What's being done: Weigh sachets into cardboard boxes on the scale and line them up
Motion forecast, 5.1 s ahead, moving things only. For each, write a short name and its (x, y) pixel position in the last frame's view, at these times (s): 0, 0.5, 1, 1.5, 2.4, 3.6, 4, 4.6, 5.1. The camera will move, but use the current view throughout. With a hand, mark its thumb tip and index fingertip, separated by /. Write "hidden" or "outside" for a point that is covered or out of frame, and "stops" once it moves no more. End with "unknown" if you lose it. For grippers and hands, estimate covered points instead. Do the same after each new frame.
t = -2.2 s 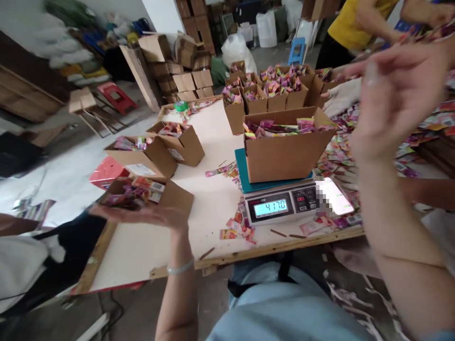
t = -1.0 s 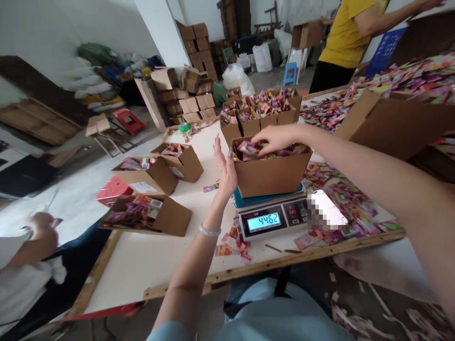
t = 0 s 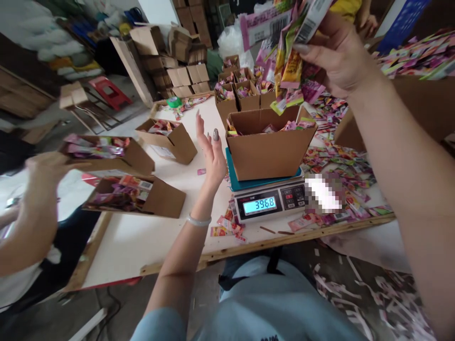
open cardboard box of sachets: (270, 145) (270, 145) (270, 145) (270, 145) (270, 145) (242, 181) (135, 264) (111, 227) (111, 227)
handful of colourful sachets: (284, 47) (295, 33) (275, 41) (345, 35) hidden hidden hidden hidden hidden
left hand: (214, 137)/(202, 112) (211, 131)/(202, 106) (220, 42)/(220, 41) (215, 74)/(209, 65) (217, 159)/(218, 150) (229, 212)/(217, 176) (130, 281)/(130, 271) unknown
right hand: (293, 56)/(295, 22) (300, 59)/(302, 27) (287, 68)/(282, 41) (364, 4)/outside (308, 97)/(312, 73) unknown

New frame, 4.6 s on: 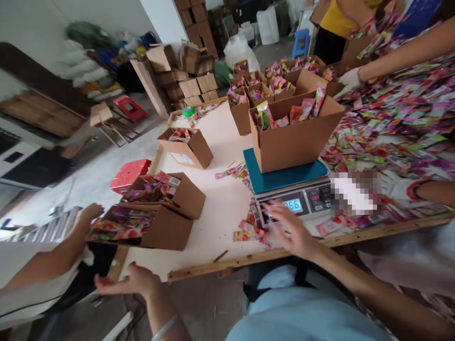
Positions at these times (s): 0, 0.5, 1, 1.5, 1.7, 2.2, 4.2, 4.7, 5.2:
open cardboard box of sachets: (295, 133) (295, 133) (295, 133) (295, 133) (295, 133) (295, 133) (265, 145) (245, 156) (168, 178)
small bunch of red and pink sachets: (250, 228) (250, 228) (240, 210) (250, 25) (298, 67) hidden hidden hidden hidden
right hand: (275, 228)/(263, 216) (343, 221)/(338, 211) (364, 233)/(358, 223) (358, 209)/(352, 202) (380, 201)/(376, 194) (335, 158)/(360, 150) unknown

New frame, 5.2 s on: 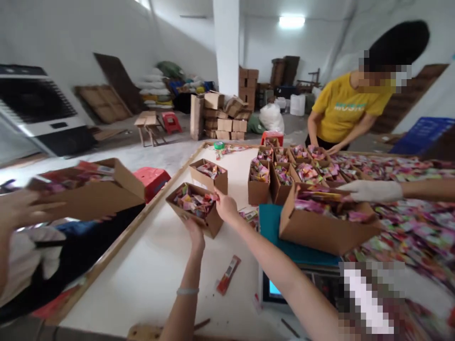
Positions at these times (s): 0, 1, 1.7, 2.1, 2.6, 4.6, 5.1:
open cardboard box of sachets: (196, 208) (212, 190) stops
open cardboard box of sachets: (328, 221) (318, 214) (233, 234) (176, 224) (186, 205) stops
labelled cardboard box of sachets: hidden (347, 227) (347, 227) (347, 227) (347, 227) (181, 227) (184, 228)
left hand: (188, 213)/(183, 203) (274, 223)/(265, 200) (218, 257)/(213, 260) (166, 233)/(160, 238) (266, 253)/(244, 211) (197, 234)/(171, 218) (288, 240)/(275, 200)
right hand: (216, 190)/(210, 187) (363, 201)/(357, 186) (276, 223)/(272, 199) (197, 216)/(205, 197) (441, 222)/(444, 215) (395, 208)/(405, 193) (366, 201)/(365, 193)

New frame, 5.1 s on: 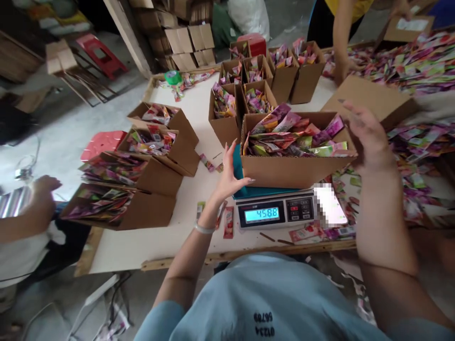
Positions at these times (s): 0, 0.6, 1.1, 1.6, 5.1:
open cardboard box of sachets: (295, 152) (295, 159) (283, 158) (281, 157) (182, 193)
handful of colourful sachets: hidden (272, 142) (274, 142) (295, 116) hidden
left hand: (251, 183)/(235, 144) (261, 185)/(238, 135) (252, 185)/(228, 132) (250, 185)/(224, 133) (191, 209)/(189, 204)
right hand: (338, 119)/(339, 107) (275, 157)/(266, 149) (274, 137)/(254, 143) (290, 89)/(283, 81) (202, 170)/(203, 169)

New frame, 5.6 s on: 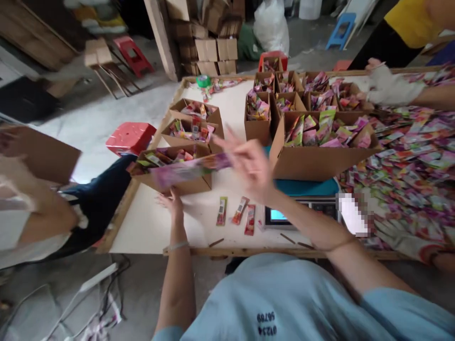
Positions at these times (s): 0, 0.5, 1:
open cardboard box of sachets: (173, 170) (180, 170) (188, 165)
long purple sachet: (192, 170) (439, 157) hidden
left hand: (172, 188)/(157, 194) (191, 179)/(154, 181) (236, 161)/(212, 148)
right hand: (232, 161)/(230, 164) outside (434, 159)/outside

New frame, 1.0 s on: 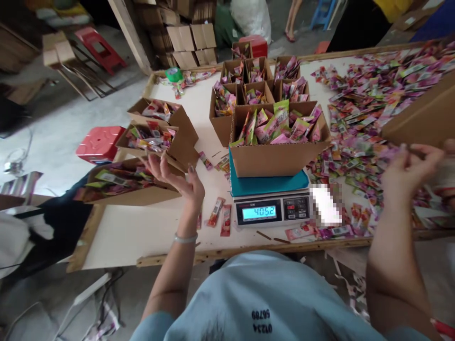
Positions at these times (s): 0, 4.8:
right hand: (392, 148)/(413, 150) (83, 238)/(104, 196)

